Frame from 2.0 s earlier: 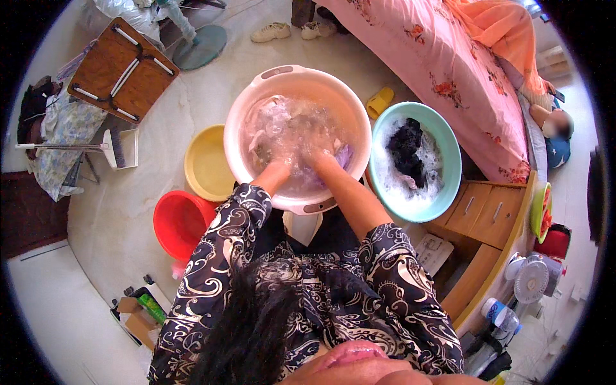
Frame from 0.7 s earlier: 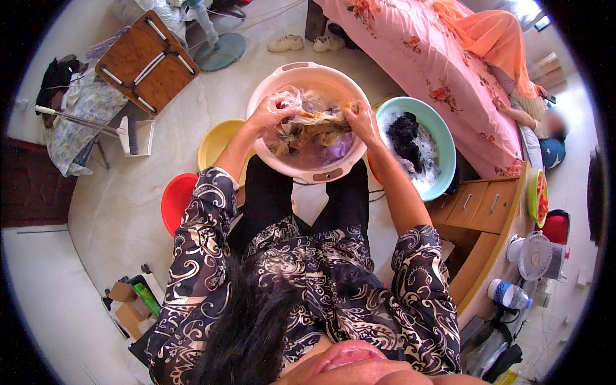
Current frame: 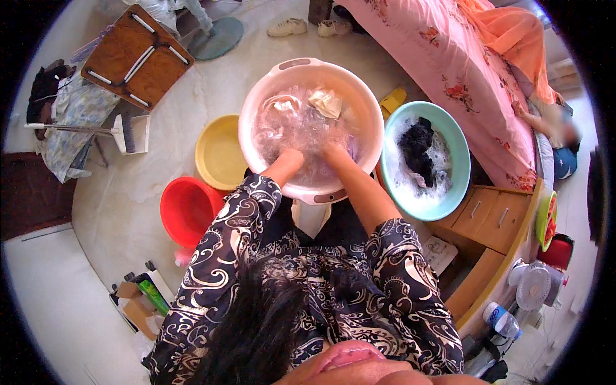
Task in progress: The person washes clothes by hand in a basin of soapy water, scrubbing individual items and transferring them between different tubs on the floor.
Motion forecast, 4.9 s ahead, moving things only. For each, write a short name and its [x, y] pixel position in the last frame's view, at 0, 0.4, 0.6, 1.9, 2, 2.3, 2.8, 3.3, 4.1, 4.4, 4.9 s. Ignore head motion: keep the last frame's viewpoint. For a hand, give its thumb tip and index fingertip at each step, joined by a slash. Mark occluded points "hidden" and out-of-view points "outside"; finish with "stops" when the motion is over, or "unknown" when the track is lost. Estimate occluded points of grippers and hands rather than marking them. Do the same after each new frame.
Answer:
brown and yellow patterned garment: [311, 144] [310, 140] [309, 131] [317, 127] [315, 136] [309, 140] [314, 121] [337, 96] [314, 125] [315, 144] [324, 131]
left hand: [303, 149]/[304, 133] [302, 138]/[300, 123] [299, 133]/[297, 117] [307, 146]/[305, 122] [306, 147]/[305, 135] [304, 135]/[301, 123] [307, 93]/[308, 85] [324, 44]/[333, 23] [307, 148]/[309, 126] [311, 144]/[308, 132] [308, 128]/[311, 117]
right hand: [316, 132]/[324, 120] [310, 122]/[314, 114] [322, 109]/[319, 112] [320, 134]/[321, 117] [319, 136]/[319, 118] [309, 130]/[310, 116] [337, 93]/[336, 94] [395, 54]/[393, 39] [320, 138]/[326, 121] [318, 130]/[330, 119] [341, 120]/[345, 113]

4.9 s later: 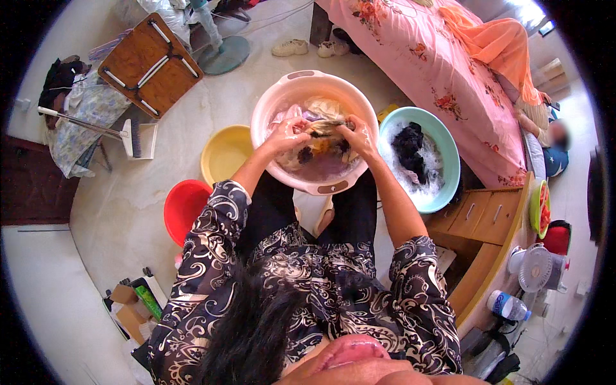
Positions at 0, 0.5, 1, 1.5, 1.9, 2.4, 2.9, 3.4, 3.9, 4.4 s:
brown and yellow patterned garment: [322, 140] [314, 148] [312, 167] [317, 170] [313, 176] [311, 185] [313, 173] [315, 162] [311, 171] hidden
pale pink garment: [287, 116] [291, 115] [299, 132] [310, 159] [295, 156] [294, 155] [307, 138] [301, 139] [291, 153] hidden
purple garment: [310, 115] [309, 112] [308, 121] [336, 145] [343, 133] [341, 131] [339, 128] [336, 125] [333, 130] hidden
cream garment: [325, 107] [323, 106] [321, 121] [324, 140] [316, 142] [319, 135] [322, 128] [322, 138] [318, 158] [318, 157]
left hand: [308, 137]/[310, 127] [298, 116]/[281, 111] [301, 108]/[316, 115] [313, 147]/[305, 126] [309, 154]/[300, 134] [301, 150]/[299, 147] [299, 120]/[303, 127] [306, 138]/[298, 119] [306, 153]/[300, 136] [303, 152]/[298, 145]
right hand: [339, 128]/[342, 123] [330, 115]/[342, 106] [318, 119]/[317, 126] [331, 147]/[338, 134] [314, 155]/[318, 138] [312, 143]/[317, 141] [324, 131]/[325, 131] [331, 139]/[333, 132] [309, 144]/[316, 126] [311, 136]/[315, 133]

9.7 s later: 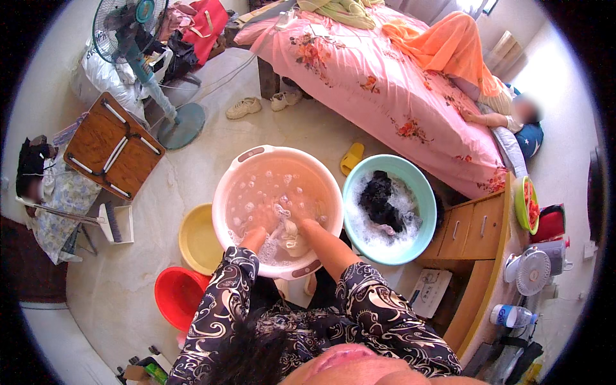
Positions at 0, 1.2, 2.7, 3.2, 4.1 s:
pale pink garment: hidden [285, 207] hidden hidden [267, 231]
left hand: [276, 212]/[270, 199] [289, 205]/[282, 209] [274, 215]/[261, 200] [275, 210]/[269, 206] [275, 194]/[273, 196]

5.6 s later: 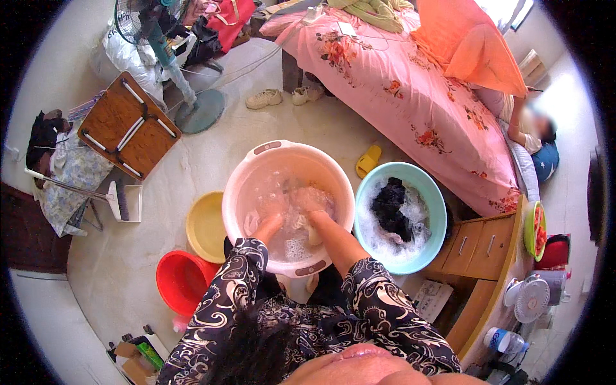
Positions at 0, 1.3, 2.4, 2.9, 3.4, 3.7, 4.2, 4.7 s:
left hand: [287, 198]/[281, 195] [288, 210]/[277, 188] [284, 192]/[280, 187] stops
right hand: [291, 196]/[296, 196] [295, 208]/[299, 187] [295, 187]/[304, 181] [295, 188]/[304, 180] [296, 190]/[302, 184] stops

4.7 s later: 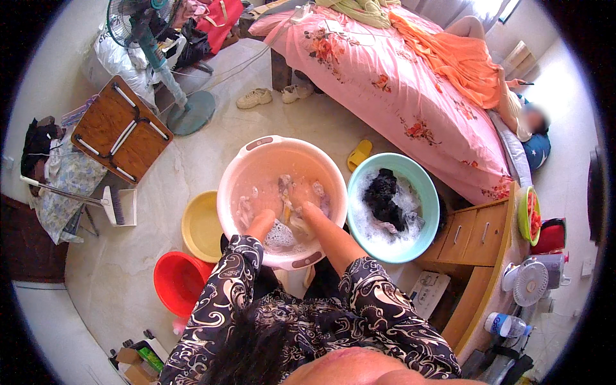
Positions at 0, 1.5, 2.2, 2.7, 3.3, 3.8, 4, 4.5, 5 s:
brown and yellow patterned garment: [290, 200] [289, 199] [290, 198] [283, 203] [291, 201] [283, 219] [285, 217] [282, 211] [289, 220]
pale pink garment: [250, 207] [250, 206] [252, 202] [266, 186] [252, 197] [252, 208] [259, 203] [278, 189] [274, 198]
left hand: [277, 192]/[272, 183] [276, 194]/[272, 185] [276, 194]/[273, 185] [272, 179]/[271, 181] [285, 208]/[276, 189] [278, 194]/[272, 189] [279, 193]/[273, 189] [278, 189]/[274, 188] [277, 185]/[276, 186]
right hand: [291, 186]/[294, 180] [289, 186]/[295, 176] [289, 184]/[293, 179] [289, 190]/[295, 188] [289, 203]/[291, 183] [287, 191]/[290, 182] [286, 186]/[292, 184] [289, 186]/[293, 183] [289, 194]/[295, 191]

